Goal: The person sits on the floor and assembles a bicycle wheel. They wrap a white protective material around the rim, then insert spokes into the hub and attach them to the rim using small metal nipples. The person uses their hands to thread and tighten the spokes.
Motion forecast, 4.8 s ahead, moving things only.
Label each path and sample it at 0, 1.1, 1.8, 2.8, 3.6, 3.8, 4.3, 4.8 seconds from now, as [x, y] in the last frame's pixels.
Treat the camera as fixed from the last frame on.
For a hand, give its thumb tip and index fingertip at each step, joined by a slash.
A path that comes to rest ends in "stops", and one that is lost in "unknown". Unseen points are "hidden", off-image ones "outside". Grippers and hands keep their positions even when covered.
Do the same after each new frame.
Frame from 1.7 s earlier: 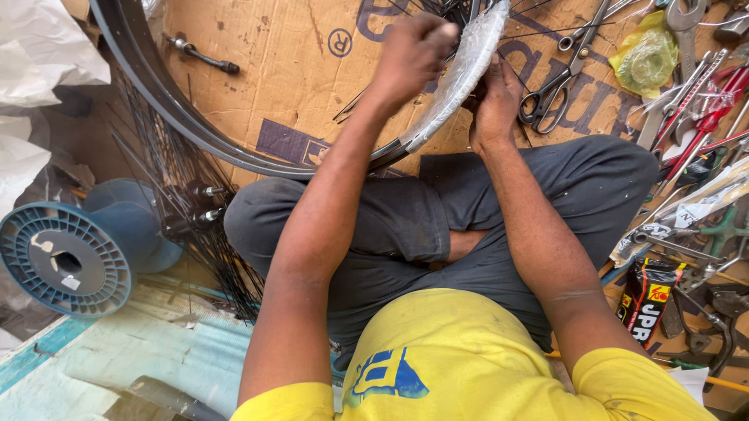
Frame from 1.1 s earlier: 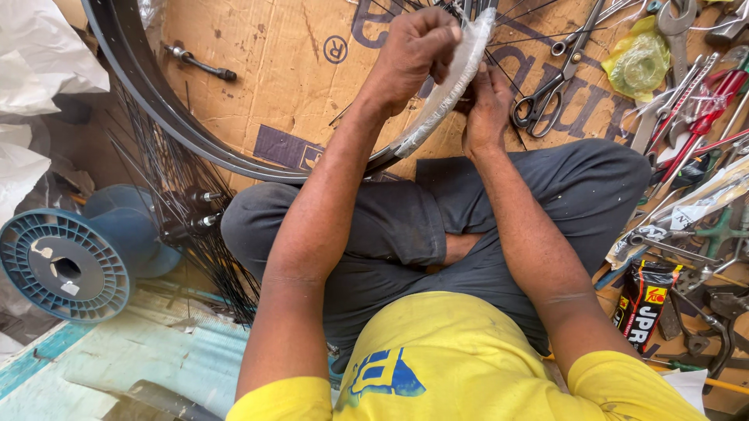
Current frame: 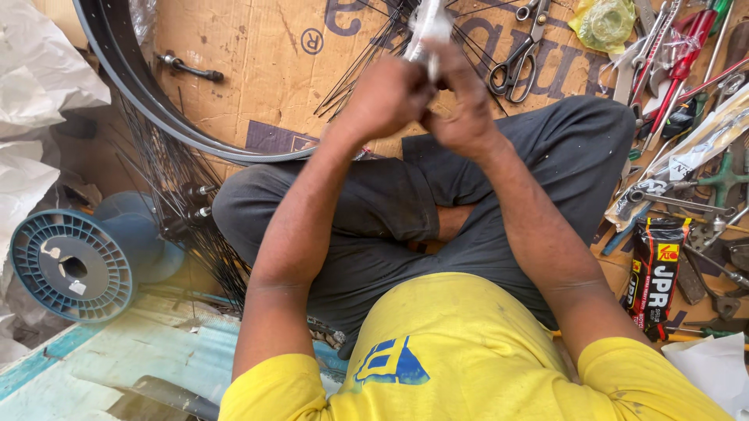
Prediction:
clear plastic wrap: [428, 41] [406, 67] [409, 98] [402, 70] [339, 33] [357, 54] [350, 29] [459, 73]
left hand: [433, 89]/[425, 89] [376, 71]/[374, 70] [415, 59]/[415, 65] [385, 92]/[391, 64] outside [356, 12]/[352, 2] [286, 10]/[289, 7] [447, 58]/[434, 41]
right hand: [420, 105]/[430, 48] [389, 117]/[382, 98] [423, 91]/[429, 73] [395, 91]/[397, 76] [419, 84]/[418, 50] [407, 86]/[401, 57] [411, 84]/[409, 58] [438, 102]/[463, 57]

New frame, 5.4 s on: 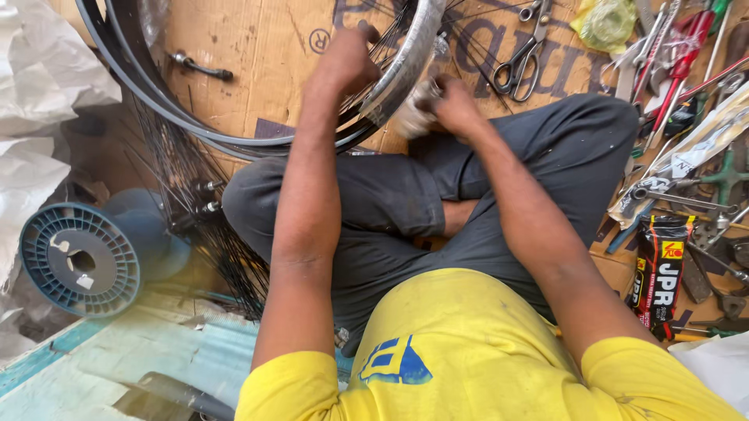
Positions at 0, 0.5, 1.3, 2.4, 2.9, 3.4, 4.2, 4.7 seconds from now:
bundle of dark bicycle rims: [232, 144] [238, 141] [233, 136] [246, 131] [242, 133] [242, 133] [242, 129] [253, 134]
clear plastic wrap: [415, 111] [387, 69] [374, 60] [335, 39] [441, 95] [452, 87] [408, 67] [389, 51]
left hand: [369, 69]/[375, 34] [364, 48]/[370, 44] [347, 43]/[354, 38] [312, 9]/outside [448, 118]/[444, 71] [435, 88]/[446, 51] [390, 78]/[393, 61] [342, 52]/[345, 50]
right hand: [424, 104]/[434, 87] [442, 61]/[427, 54] [417, 79]/[424, 81] [415, 94]/[424, 76] [460, 72]/[460, 55] [454, 83]/[448, 63] [418, 83]/[412, 78] [438, 81]/[433, 53]

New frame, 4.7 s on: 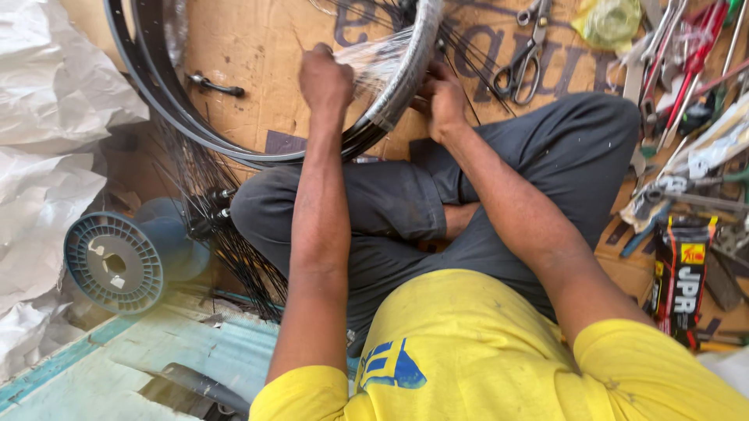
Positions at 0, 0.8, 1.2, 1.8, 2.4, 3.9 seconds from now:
clear plastic wrap: [374, 64] [443, 128] [447, 120] [436, 121] [421, 135] [411, 121]
left hand: [330, 69]/[332, 67] [355, 76]/[358, 68] [389, 74]/[386, 87] [379, 68]/[382, 70] [380, 68]/[381, 93] [386, 93]/[383, 90]
right hand: [425, 90]/[418, 62] [445, 138]/[443, 112] [453, 122]/[452, 105] [452, 122]/[433, 106] [409, 144]/[424, 136] [419, 123]/[407, 93]

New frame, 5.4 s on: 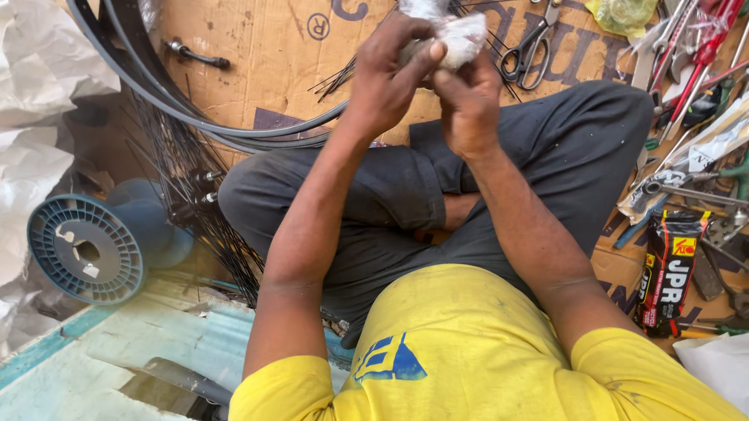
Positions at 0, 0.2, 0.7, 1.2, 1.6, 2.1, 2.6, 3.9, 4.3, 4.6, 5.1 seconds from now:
clear plastic wrap: [454, 41] [468, 58] [438, 65] [453, 75] [473, 88] [445, 78] [409, 75] [436, 48] [451, 65] [446, 85] [400, 71]
left hand: [437, 49]/[426, 37] [458, 68]/[438, 52] [417, 50]/[393, 42] [416, 63]/[392, 53] [410, 65]/[401, 47] [405, 60]/[388, 43] [384, 53]/[379, 48] [417, 45]/[416, 18] [410, 69]/[386, 26] [391, 99]/[386, 67] [375, 51]/[370, 45]
right hand: [440, 68]/[443, 33] [472, 72]/[474, 52] [460, 62]/[458, 61] [456, 51]/[450, 33] [466, 98]/[477, 78] [461, 83]/[472, 40] [417, 66]/[421, 57] [454, 82]/[478, 18] [446, 79]/[452, 56] [461, 96]/[457, 83] [409, 86]/[406, 64]

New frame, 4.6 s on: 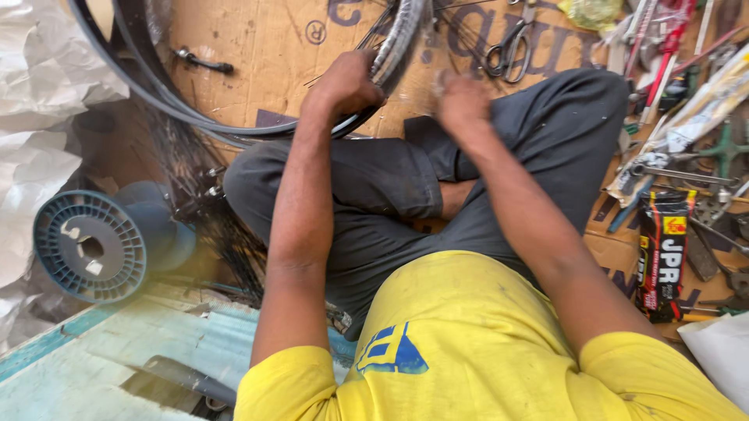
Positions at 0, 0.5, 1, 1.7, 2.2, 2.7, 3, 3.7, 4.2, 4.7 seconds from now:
clear plastic wrap: [435, 84] [391, 72] [368, 43] [298, 24] [381, 21] [378, 14] [382, 55] [433, 137] [431, 20] [512, 45]
left hand: [381, 96]/[376, 67] [366, 55]/[361, 50] [340, 32]/[330, 32] [282, 24]/[284, 13] [371, 35]/[372, 3] outside [366, 51]/[378, 32] [431, 145]/[417, 121] [437, 36]/[417, 1] [399, 87]/[421, 36]
right hand: [450, 95]/[446, 82] [399, 86]/[396, 65] [407, 78]/[396, 76] [420, 60]/[416, 58] [381, 87]/[404, 30] [417, 85]/[431, 87] [414, 111]/[405, 82] [388, 134]/[382, 120] [478, 71]/outside [529, 18]/[503, 7]

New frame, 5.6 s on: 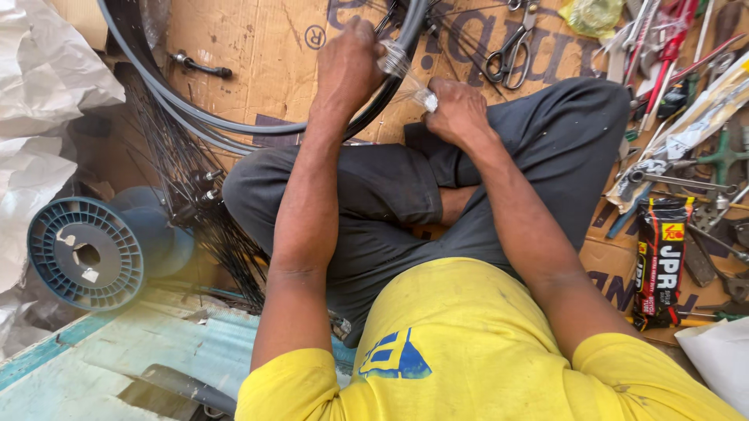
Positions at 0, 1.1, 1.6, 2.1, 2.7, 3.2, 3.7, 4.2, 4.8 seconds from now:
bundle of dark bicycle rims: [234, 130] [242, 125] [239, 124] [242, 126] [258, 127] [272, 120] [265, 137] [293, 136] [296, 142]
clear plastic wrap: [426, 98] [486, 58] [364, 37] [419, 38] [403, 21] hidden hidden hidden hidden
left hand: [379, 47]/[368, 43] [407, 46]/[378, 18] [377, 60]/[374, 46] [407, 82]/[375, 21] [399, 53]/[382, 38] [415, 62]/[391, 43] [425, 91]/[402, 50] [147, 20]/[106, 30] [156, 67]/[145, 70]
right hand: [431, 106]/[434, 91] [522, 53]/[499, 44] [347, 49]/[353, 20] outside [391, 22]/outside [187, 75]/[166, 10] [410, 1]/outside [397, 17]/outside [406, 8]/outside

